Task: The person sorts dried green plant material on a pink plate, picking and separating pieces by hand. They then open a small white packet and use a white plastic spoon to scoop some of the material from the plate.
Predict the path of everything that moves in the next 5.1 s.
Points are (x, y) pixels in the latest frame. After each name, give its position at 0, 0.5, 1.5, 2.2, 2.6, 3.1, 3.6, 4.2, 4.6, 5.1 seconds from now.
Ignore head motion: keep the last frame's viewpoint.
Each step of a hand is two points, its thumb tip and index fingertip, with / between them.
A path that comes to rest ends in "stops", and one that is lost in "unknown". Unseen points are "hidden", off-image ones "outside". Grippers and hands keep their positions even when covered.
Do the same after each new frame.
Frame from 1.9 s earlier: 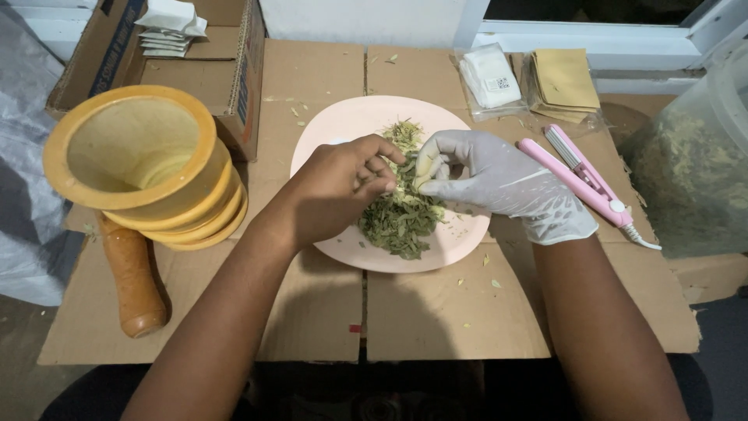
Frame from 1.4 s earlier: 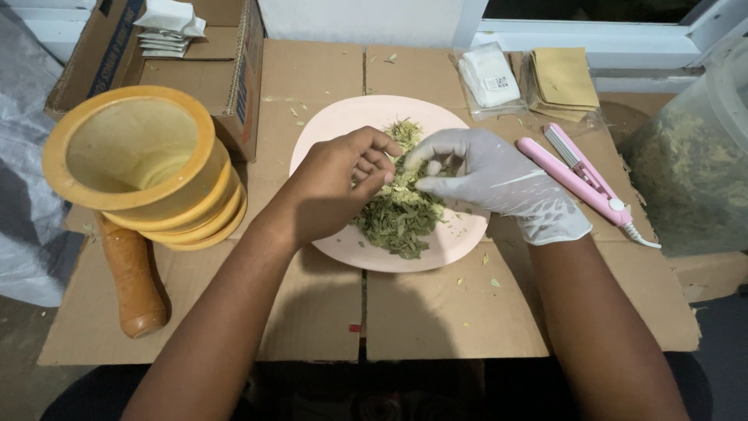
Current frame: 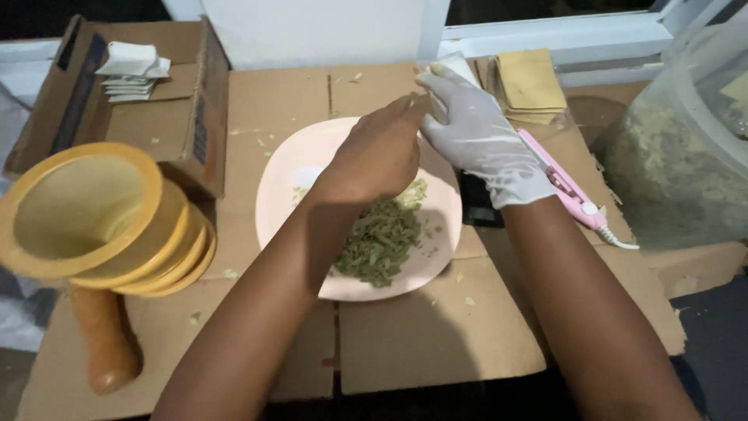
clear plastic pack of white tea bags: (453, 72) (410, 83) (397, 136) (386, 121) (391, 126) (387, 127) (388, 129) (378, 113) (408, 107) (391, 62)
single white tea bag with string: hidden hidden hidden hidden hidden hidden (406, 128) (449, 90) (442, 93) (403, 51)
left hand: (405, 139)/(434, 110) (404, 138)/(414, 103) (384, 157)/(393, 101) (369, 148)/(369, 90) (377, 151)/(380, 96) (379, 152)/(384, 96) (380, 156)/(386, 97) (376, 144)/(359, 88) (402, 145)/(389, 76) (398, 67)/(399, 58)
right hand: (421, 112)/(418, 75) (423, 105)/(422, 86) (416, 141)/(424, 106) (416, 140)/(407, 132) (414, 135)/(411, 122) (417, 139)/(416, 129) (412, 139)/(415, 133) (483, 88)/(482, 85) (452, 103)/(443, 101) (416, 67)/(414, 74)

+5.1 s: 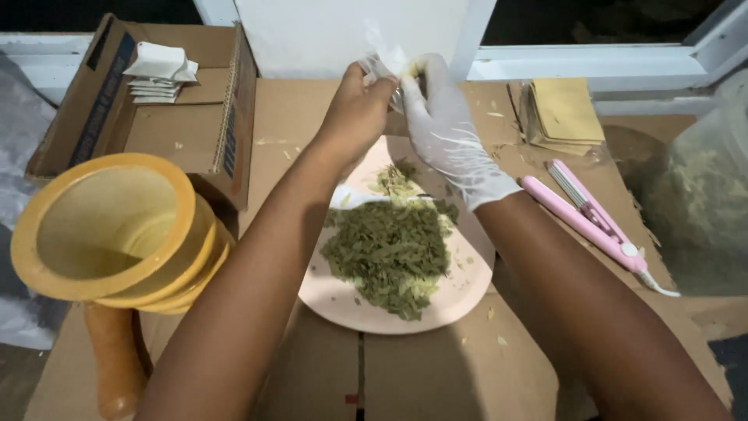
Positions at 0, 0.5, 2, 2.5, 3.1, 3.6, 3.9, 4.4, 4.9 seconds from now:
clear plastic pack of white tea bags: (383, 72) (380, 91) stops
single white tea bag with string: (395, 61) (402, 81) (354, 165) (349, 169) (348, 169) (342, 170) (341, 168) (335, 165) (335, 164)
white plastic spoon: (380, 198) (380, 198) (380, 198) (380, 198) (380, 198) (403, 199) (399, 215) (398, 189) (393, 190)
left hand: (390, 77)/(392, 67) (383, 120)/(357, 32) (368, 167)/(362, 168) (354, 176)/(346, 170) (350, 175)/(345, 169) (349, 177)/(339, 170) (346, 174)/(338, 169) (341, 169)/(338, 162) (337, 167)/(338, 158)
right hand: (409, 78)/(407, 84) (396, 89)/(395, 89) (422, 172)/(412, 142) (423, 200)/(429, 195) (423, 210)/(435, 199) (427, 208)/(425, 188) (418, 204)/(416, 186) (424, 171)/(428, 157) (434, 169)/(429, 160)

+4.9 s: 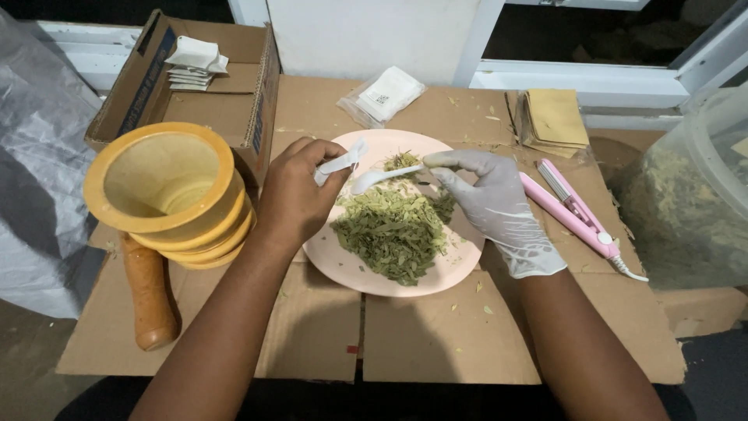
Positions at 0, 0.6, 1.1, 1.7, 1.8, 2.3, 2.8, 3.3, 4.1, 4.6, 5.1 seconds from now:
single white tea bag with string: (340, 163) (342, 163) (342, 164) (344, 163) (343, 163) (341, 159) (344, 161) (346, 167) (354, 174) (354, 180) (367, 184)
white plastic spoon: (393, 174) (421, 168) (426, 169) (412, 167) (409, 161) (395, 170) (408, 178) (440, 138) (419, 153) (405, 167) (410, 171)
left hand: (342, 165)/(343, 157) (344, 168)/(343, 159) (346, 167)/(344, 160) (343, 167)/(346, 160) (344, 167)/(345, 159) (340, 158)/(342, 152) (343, 163)/(347, 158) (349, 172)/(351, 164) (368, 175)/(371, 164) (381, 175)/(383, 162) (391, 210)/(379, 146)
right hand: (431, 170)/(426, 161) (464, 152)/(465, 140) (467, 160)/(462, 148) (453, 162)/(450, 150) (454, 159)/(450, 146) (451, 170)/(439, 156) (443, 161)/(446, 145) (493, 129)/(505, 112) (449, 151)/(455, 135) (431, 161)/(433, 148) (429, 168)/(430, 149)

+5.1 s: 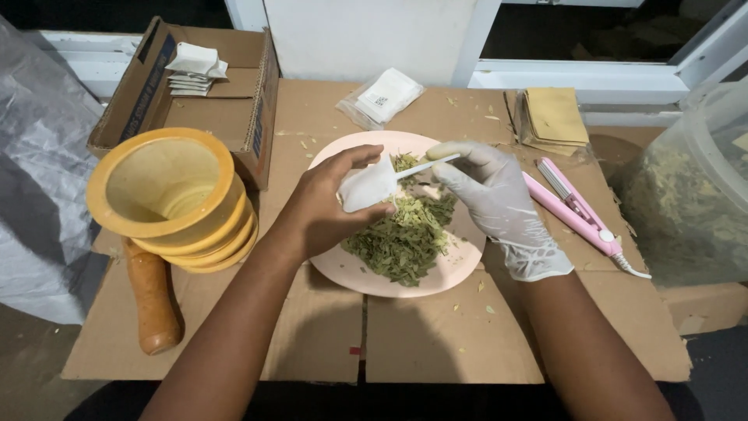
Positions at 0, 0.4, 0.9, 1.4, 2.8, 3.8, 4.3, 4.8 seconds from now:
single white tea bag with string: (367, 186) (367, 188) (365, 189) (359, 180) (356, 168) (354, 166) (354, 166) (357, 174)
white plastic spoon: (409, 172) (406, 175) (407, 170) (440, 149) (439, 160) (417, 165) (444, 161) (466, 179)
left hand: (391, 211)/(378, 148) (388, 213)/(379, 147) (375, 211)/(376, 152) (369, 200)/(368, 149) (373, 192)/(357, 143) (373, 187)/(353, 139) (372, 187)/(353, 141) (373, 197)/(360, 149)
right hand: (429, 169)/(429, 150) (425, 174)/(426, 157) (431, 166)/(431, 147) (479, 135)/(482, 115) (465, 148)/(469, 132) (439, 163)/(437, 152) (476, 138)/(476, 131) (499, 142)/(493, 135)

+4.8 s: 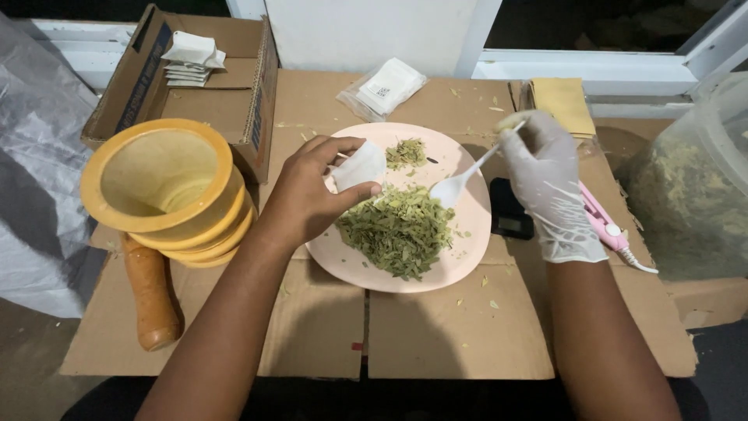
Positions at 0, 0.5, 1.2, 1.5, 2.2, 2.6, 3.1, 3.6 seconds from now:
single white tea bag with string: (359, 166) (360, 164) (362, 164) (362, 171) (376, 176) (378, 179) (363, 169) (356, 156)
white plastic spoon: (470, 172) (444, 180) (453, 167) (460, 147) (435, 155) (418, 164) (443, 142) (439, 171)
left hand: (375, 190)/(361, 141) (378, 189)/(362, 139) (377, 190)/(361, 139) (380, 192)/(366, 139) (392, 193)/(383, 145) (386, 196)/(390, 146) (375, 186)/(368, 139) (371, 174)/(352, 131)
right hand: (504, 133)/(499, 126) (476, 145)/(470, 146) (494, 132)/(488, 135) (512, 117)/(506, 113) (464, 135)/(466, 128) (431, 156)/(432, 141) (492, 121)/(490, 105) (475, 143)/(470, 141)

